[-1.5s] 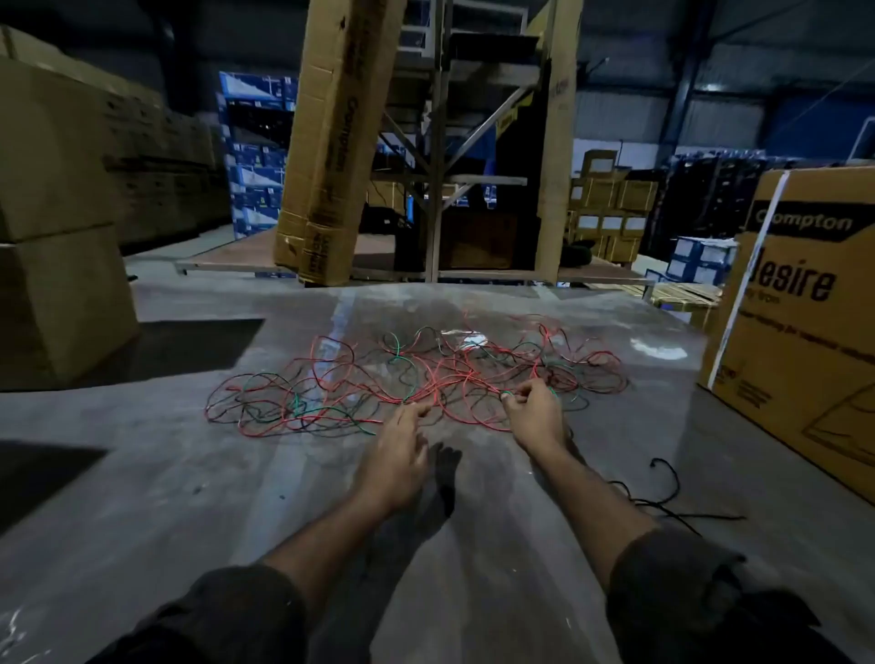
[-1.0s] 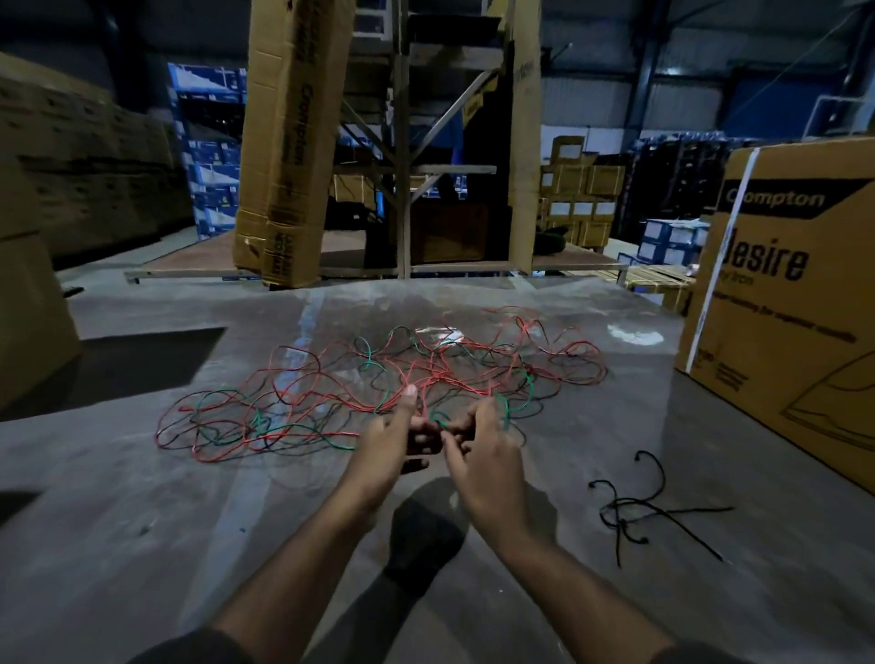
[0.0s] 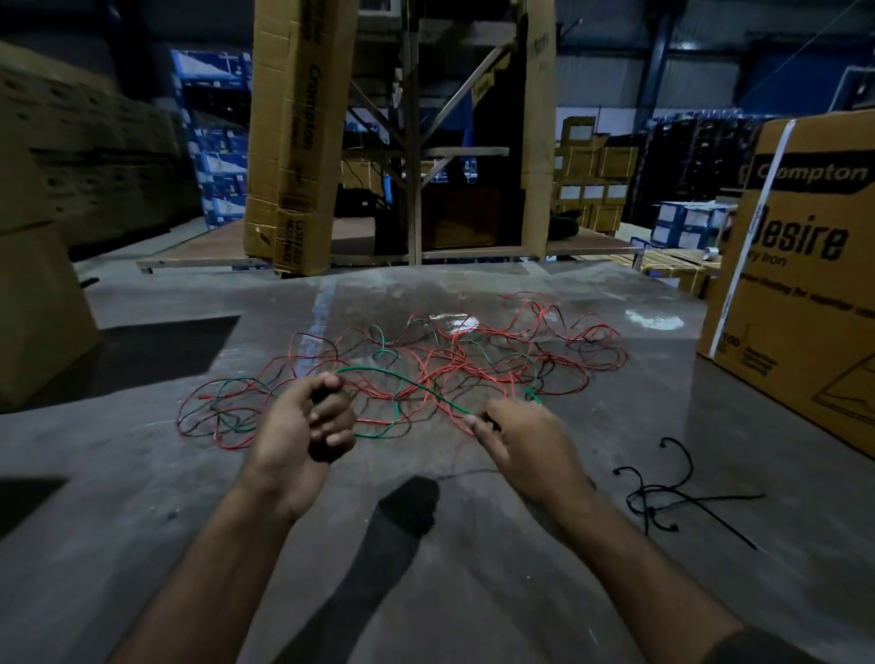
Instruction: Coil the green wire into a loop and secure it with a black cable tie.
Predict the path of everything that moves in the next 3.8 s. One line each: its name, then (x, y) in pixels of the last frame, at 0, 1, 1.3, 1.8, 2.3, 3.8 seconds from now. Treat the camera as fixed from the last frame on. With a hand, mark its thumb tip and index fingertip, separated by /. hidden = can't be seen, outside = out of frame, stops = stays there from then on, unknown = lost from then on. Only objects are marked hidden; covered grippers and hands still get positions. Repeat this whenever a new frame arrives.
green wire: (403, 383) (374, 407) (363, 440) (422, 431) (387, 409) (385, 404)
left hand: (334, 379)/(336, 388) (286, 367)/(300, 345) (308, 391)/(329, 371) (411, 426)/(448, 444) (348, 403)/(347, 404) (343, 398)/(331, 405)
right hand: (472, 414)/(490, 429) (442, 441)/(456, 443) (387, 508)/(397, 509) (452, 411)/(461, 414) (465, 417)/(490, 431) (466, 434)/(476, 442)

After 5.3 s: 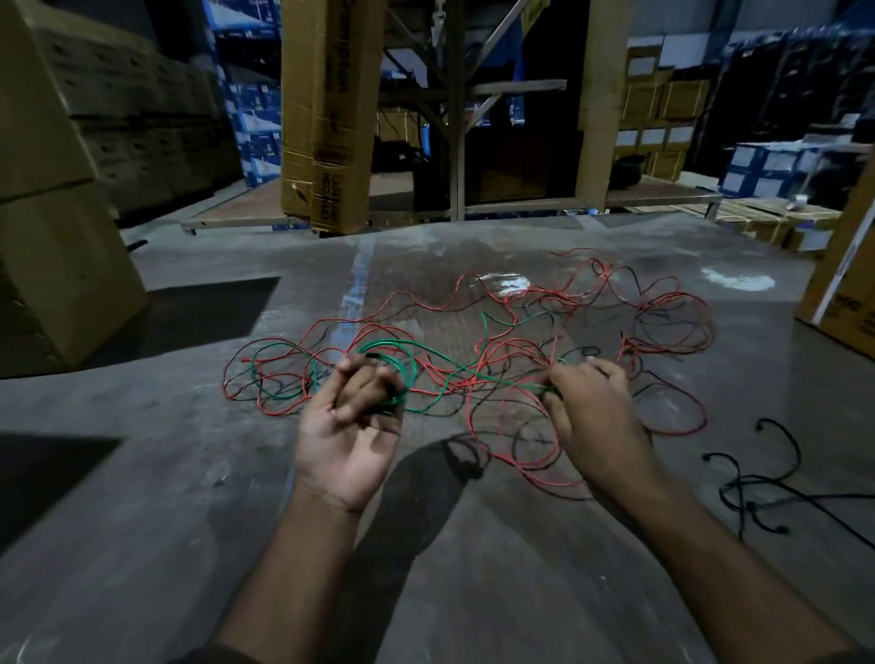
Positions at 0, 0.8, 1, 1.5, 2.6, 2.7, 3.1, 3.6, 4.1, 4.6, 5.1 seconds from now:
green wire: (410, 372) (463, 410) (460, 387) (383, 364) (381, 374) (382, 373) (349, 385) (398, 378) (437, 376) (356, 385) (445, 399)
left hand: (368, 363)/(364, 367) (490, 413)/(468, 442) (453, 378)/(454, 428) (321, 341)/(335, 359) (342, 353)/(361, 335) (342, 353)/(362, 335) (336, 357)/(340, 324) (418, 369)/(434, 360) (399, 360)/(410, 381) (326, 351)/(336, 327) (474, 403)/(466, 432)
right hand: (545, 399)/(545, 398) (504, 404)/(513, 402) (521, 412)/(519, 382) (586, 383)/(578, 372) (550, 408)/(559, 412) (568, 401)/(572, 413) (498, 419)/(525, 424) (487, 419)/(485, 436) (532, 413)/(537, 410) (513, 396)/(513, 402) (511, 388)/(502, 395)

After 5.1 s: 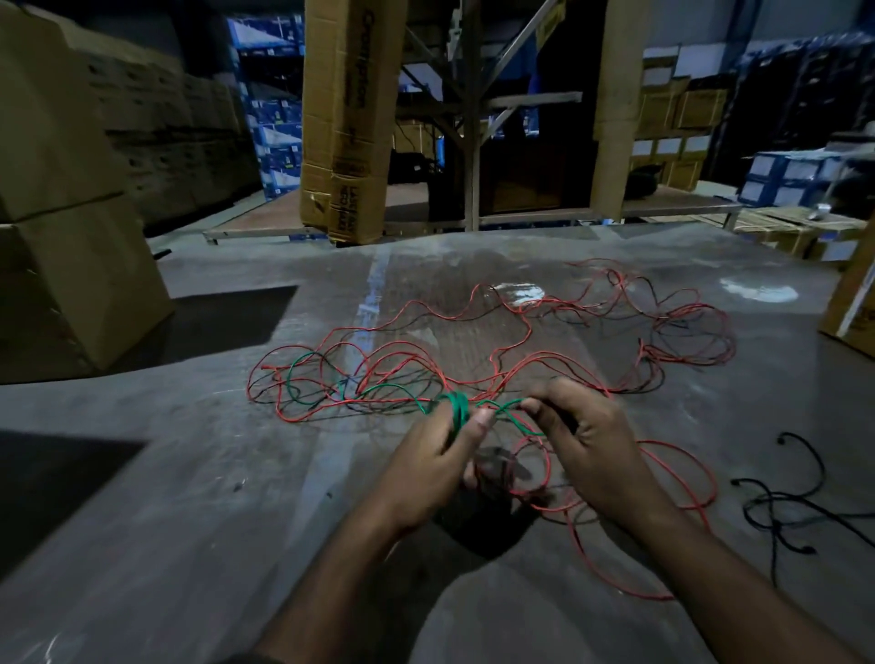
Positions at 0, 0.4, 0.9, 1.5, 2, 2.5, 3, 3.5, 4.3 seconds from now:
green wire: (459, 408) (442, 391) (343, 385) (352, 379) (457, 394) (349, 382) (462, 410) (362, 368) (423, 392)
left hand: (488, 413)/(480, 442) (399, 364)/(404, 382) (301, 356)/(314, 332) (388, 364)/(365, 347) (415, 366)/(424, 400) (269, 349)/(367, 332) (498, 419)/(482, 440) (322, 345)/(330, 364) (385, 364)/(403, 363)
right hand: (526, 398)/(516, 405) (532, 419)/(552, 419) (544, 404)/(524, 386) (538, 404)/(511, 404) (549, 385)/(591, 409) (520, 447)/(509, 433) (534, 410)/(518, 396) (560, 415)/(552, 386) (522, 423)/(537, 429)

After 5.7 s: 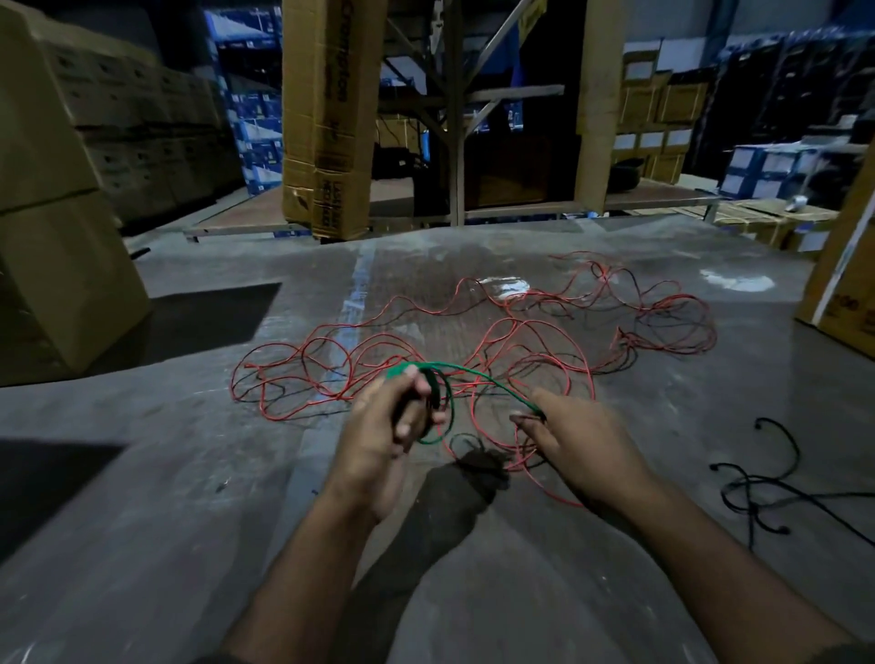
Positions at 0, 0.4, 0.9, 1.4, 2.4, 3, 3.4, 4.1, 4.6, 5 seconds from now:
green wire: (427, 392) (346, 377) (338, 371) (400, 372) (461, 404) (489, 414) (482, 413) (445, 389) (444, 394) (484, 413)
left hand: (413, 369)/(428, 391) (313, 357)/(311, 357) (314, 331)/(370, 330) (465, 406)/(437, 399) (455, 385)/(453, 408) (455, 376)/(471, 416) (445, 374)/(449, 412) (417, 368)/(429, 392) (412, 358)/(415, 400) (463, 378)/(499, 396)
right hand: (514, 411)/(541, 418) (531, 378)/(530, 388) (483, 451)/(494, 450) (521, 387)/(522, 384) (490, 404)/(476, 365) (501, 391)/(477, 396) (495, 394)/(474, 385) (486, 439)/(476, 425) (501, 439)/(496, 430) (508, 388)/(470, 381)

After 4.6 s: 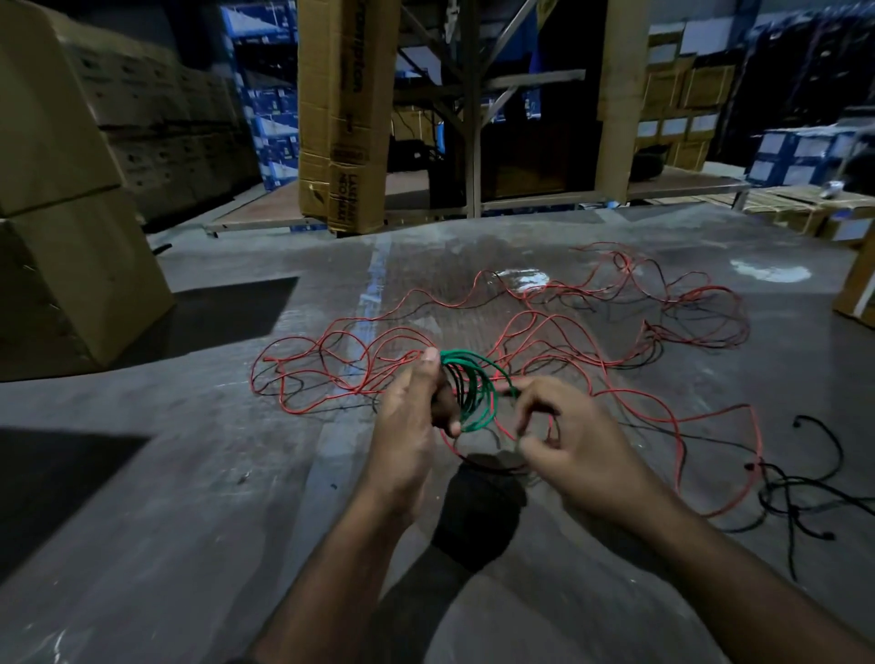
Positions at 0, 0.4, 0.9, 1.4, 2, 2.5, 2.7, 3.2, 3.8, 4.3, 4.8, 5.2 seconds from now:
green wire: (466, 389) (508, 409) (527, 432) (509, 403) (507, 408) (501, 410) (501, 412) (503, 414) (499, 395) (503, 409) (512, 441) (497, 420)
left hand: (434, 352)/(437, 395) (486, 372)/(523, 392) (505, 386)/(524, 442) (473, 375)/(502, 373) (471, 371)/(495, 395) (465, 374)/(493, 387) (469, 376)/(498, 389) (470, 366)/(491, 393) (455, 369)/(463, 406) (495, 369)/(504, 418) (497, 391)/(515, 437) (486, 375)/(494, 415)
right hand: (525, 436)/(520, 427) (533, 383)/(492, 376) (530, 384)/(538, 407) (540, 372)/(512, 346) (536, 378)/(535, 373) (525, 383)/(518, 386) (501, 414)/(514, 381) (498, 419)/(499, 386) (526, 387)/(518, 370) (525, 396)/(517, 375) (517, 421)/(500, 397) (538, 385)/(547, 382)

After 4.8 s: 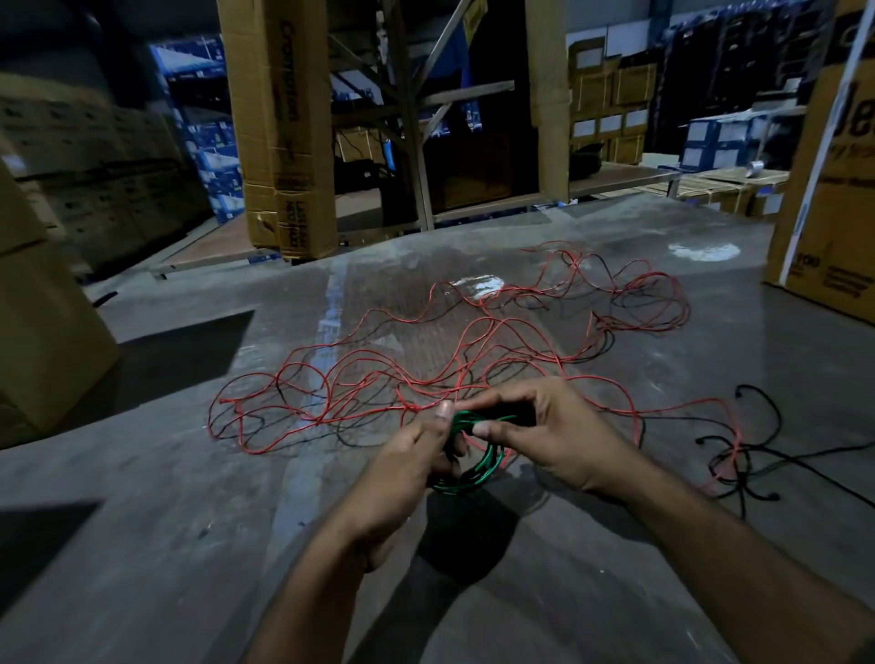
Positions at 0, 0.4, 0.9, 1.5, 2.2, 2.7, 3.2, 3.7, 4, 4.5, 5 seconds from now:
green wire: (468, 452) (450, 433) (450, 432) (454, 427) (631, 507) (661, 483) (637, 497) (599, 464) (519, 427) (517, 426) (535, 454)
black cable tie: (807, 455) (807, 455) (807, 455) (807, 455) (807, 455) (810, 453) (795, 445) (803, 389) (631, 442) (574, 459) (539, 469)
left hand: (446, 404)/(472, 447) (433, 390)/(446, 428) (428, 390)/(442, 419) (429, 393)/(467, 405) (612, 486)/(620, 499) (634, 448)/(636, 475) (614, 462)/(621, 490) (568, 426)/(572, 458) (487, 390)/(498, 423) (478, 386)/(501, 422) (499, 415)/(515, 438)
right hand: (472, 431)/(451, 409) (487, 393)/(496, 388) (474, 390)/(462, 403) (474, 403)/(450, 423) (652, 470)/(647, 506) (757, 471)/(761, 480) (772, 462)/(777, 468) outside/(855, 393) (761, 481)/(728, 476) (649, 490)/(623, 484) (561, 489)/(549, 475)

